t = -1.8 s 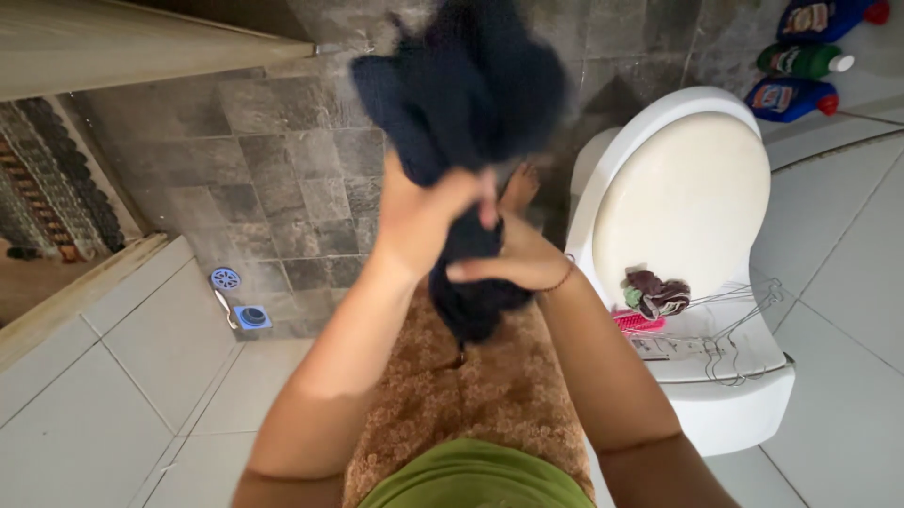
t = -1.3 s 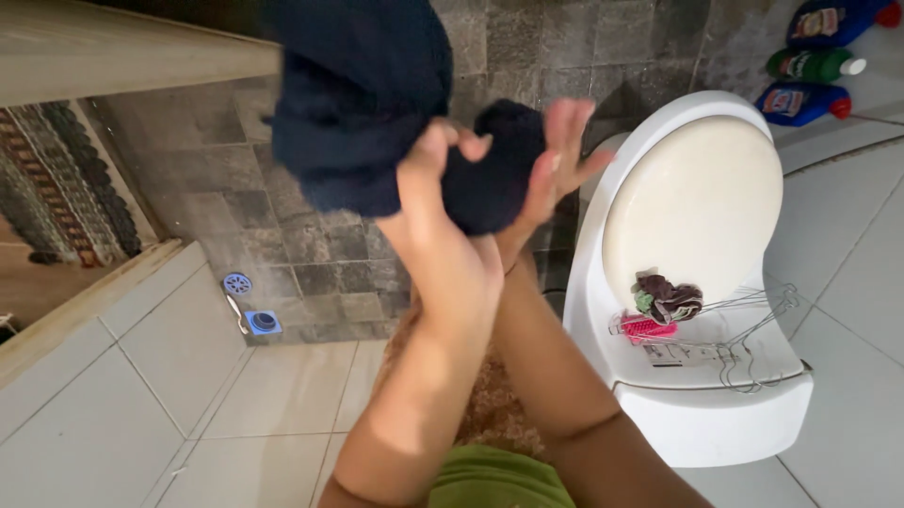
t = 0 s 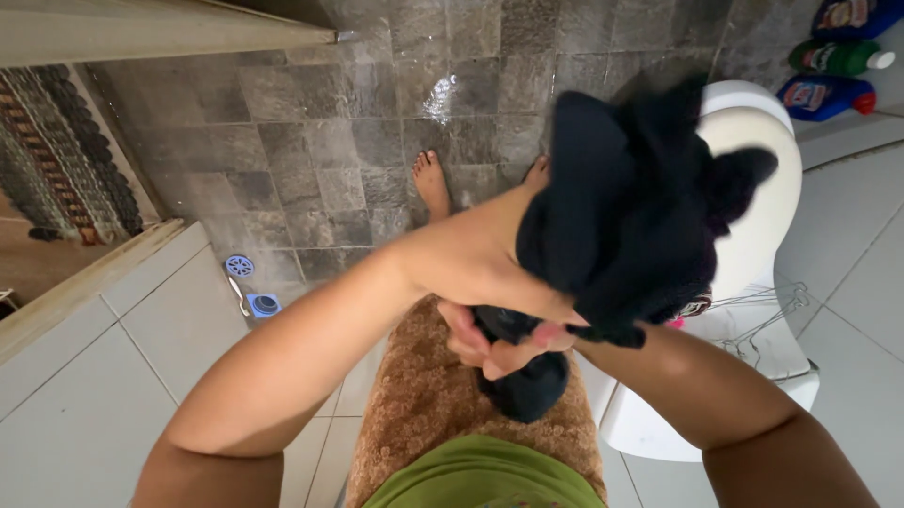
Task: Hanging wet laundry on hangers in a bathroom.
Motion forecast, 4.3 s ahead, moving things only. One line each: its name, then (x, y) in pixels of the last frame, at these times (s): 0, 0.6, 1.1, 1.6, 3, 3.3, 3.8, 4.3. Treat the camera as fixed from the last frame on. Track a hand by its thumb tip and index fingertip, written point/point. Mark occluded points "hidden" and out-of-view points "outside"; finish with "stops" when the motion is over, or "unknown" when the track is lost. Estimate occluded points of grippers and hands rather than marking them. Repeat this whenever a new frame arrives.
navy polo shirt: (621, 226) (580, 163) (565, 134) (457, 93) (320, 161) (323, 152) (333, 165) (405, 159)
left hand: (569, 316)/(584, 286) (550, 229)/(553, 144) (531, 268)/(529, 221) (507, 208)/(495, 180) (362, 164)/(369, 214) (356, 169)/(362, 221) (379, 203)/(382, 218) (461, 236)/(450, 228)
right hand: (462, 345)/(450, 322) (503, 305)/(501, 285) (469, 192)/(488, 175) (451, 152)/(484, 123) (377, 256)/(396, 253) (375, 257)/(392, 251) (391, 275)/(387, 256) (404, 281)/(384, 252)

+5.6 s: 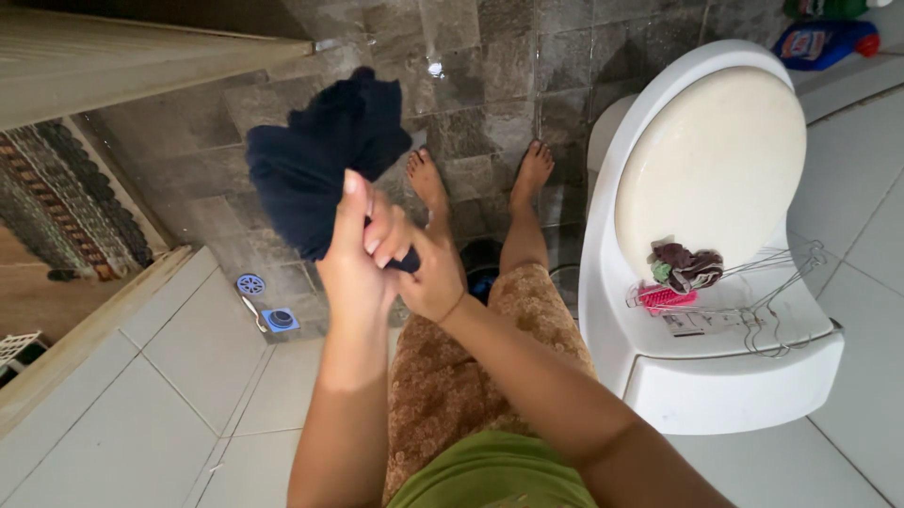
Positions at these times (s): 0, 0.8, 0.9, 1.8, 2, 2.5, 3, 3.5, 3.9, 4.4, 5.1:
navy polo shirt: (325, 162) (500, 168) (504, 175) (535, 343) (561, 362) (523, 346) (529, 372) (413, 273) (406, 218) (456, 234) (529, 347)
left hand: (348, 180)/(365, 214) (449, 375)/(443, 315) (445, 352)/(442, 288) (475, 338)/(504, 337) (502, 462)/(535, 387) (517, 389)/(531, 314) (492, 473)/(533, 380) (490, 302)/(481, 285) (457, 225)/(435, 224) (484, 239)/(459, 229) (494, 377)/(507, 301)
right hand: (387, 253)/(391, 237) (556, 92)/(500, 74) (561, 98)/(518, 75) (547, 388)/(550, 356) (600, 434)/(611, 379) (564, 434)/(529, 344) (632, 472)/(574, 423) (432, 220)/(440, 238) (433, 154)/(430, 170) (472, 169)/(459, 176) (648, 375)/(583, 325)

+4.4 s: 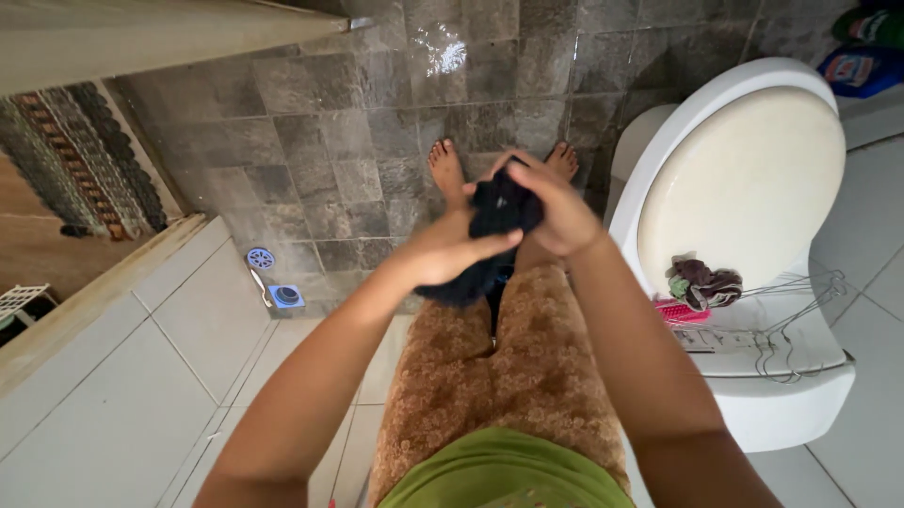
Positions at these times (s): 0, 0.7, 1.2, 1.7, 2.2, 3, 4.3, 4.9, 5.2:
navy polo shirt: (487, 233) (568, 359) (544, 373) (445, 248) (447, 210) (504, 200) (600, 223) (581, 232) (689, 286)
thin wire hanger: hidden hidden hidden hidden hidden hidden (814, 346) (875, 388) outside
left hand: (517, 241)/(488, 227) (520, 382)/(536, 306) outside/(585, 436) (510, 260)/(500, 252) (499, 219)/(473, 214) (507, 233)/(486, 195) (604, 195)/(586, 189) (582, 207)/(571, 182) (687, 303)/(684, 190)
right hand: (513, 169)/(498, 175) (709, 406)/(657, 352) outside/(668, 497) (460, 196)/(469, 205) (476, 156)/(478, 164) (565, 168)/(534, 146) (790, 384)/(794, 390) (848, 425)/(842, 424) outside

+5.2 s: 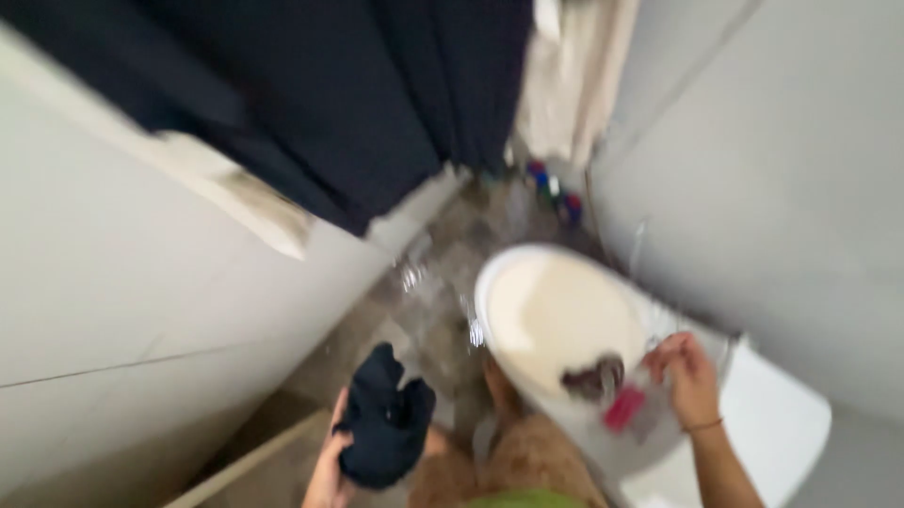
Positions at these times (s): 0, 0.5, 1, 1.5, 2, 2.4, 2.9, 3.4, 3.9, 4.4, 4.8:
navy polo shirt: (384, 421) (307, 424) outside outside outside outside outside outside outside outside outside
thin wire hanger: (643, 303) (210, 334) (61, 452) (80, 507) (115, 500) (295, 276) (155, 424) outside outside hidden outside
left hand: (349, 434)/(349, 391) (298, 443)/(272, 409) outside outside/(148, 503) outside (55, 507)/(116, 467) outside outside outside outside outside
right hand: (665, 349)/(660, 352) (314, 431)/(302, 379) (201, 459)/(186, 422) (136, 483)/(133, 463) (217, 471)/(202, 452) (573, 357)/(553, 392) (361, 505)/(388, 448) outside/(152, 493) outside unknown

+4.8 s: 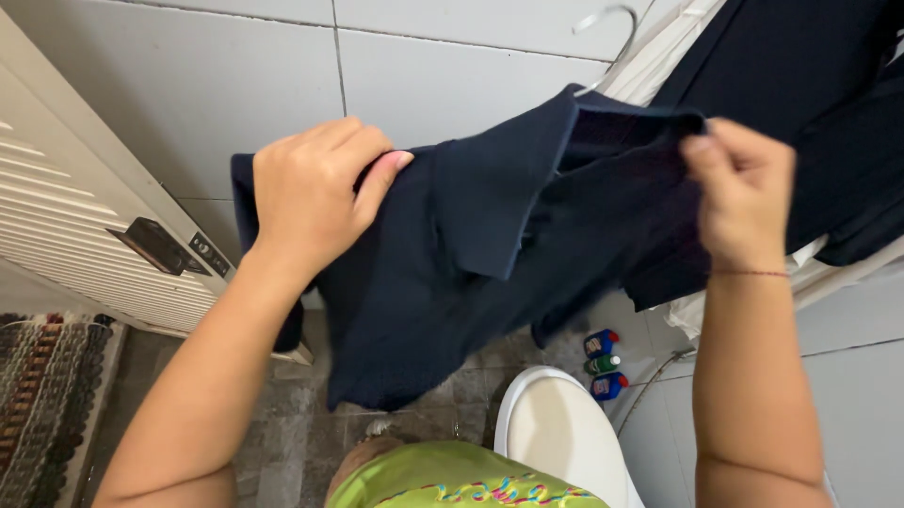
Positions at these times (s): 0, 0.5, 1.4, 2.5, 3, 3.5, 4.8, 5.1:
navy polo shirt: (473, 240) (497, 231) (474, 282) (607, 217) (744, 125) (809, 98) (814, 99) (458, 232)
thin wire hanger: (590, 87) (651, 77) (538, 212) (765, 184) outside outside hidden hidden
left hand: (410, 156)/(379, 164) (459, 143)/(425, 152) (336, 156)/(331, 152) (621, 1)/(580, 5) outside outside (795, 8)/outside (544, 243)/(570, 215)
right hand: (673, 154)/(675, 174) (746, 63)/(696, 70) (568, 156)/(573, 169) outside outside outside unknown

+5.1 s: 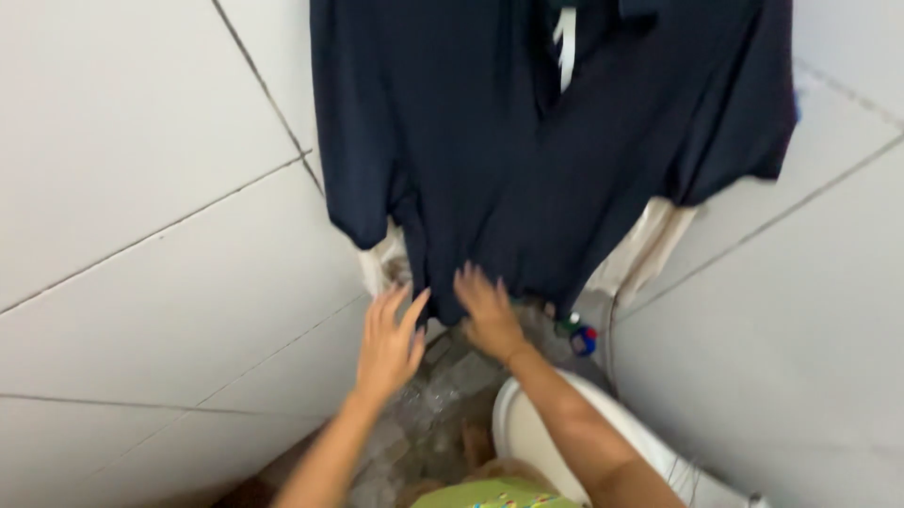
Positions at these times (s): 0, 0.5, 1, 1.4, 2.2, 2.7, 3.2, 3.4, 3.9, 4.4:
maroon cloth with white stripes: hidden outside outside outside (616, 490) stops
left hand: (419, 338)/(423, 300) outside outside outside outside (555, 496)/(536, 489) outside outside outside outside
right hand: (468, 327)/(462, 291) outside outside outside outside outside outside outside/(523, 507) outside outside

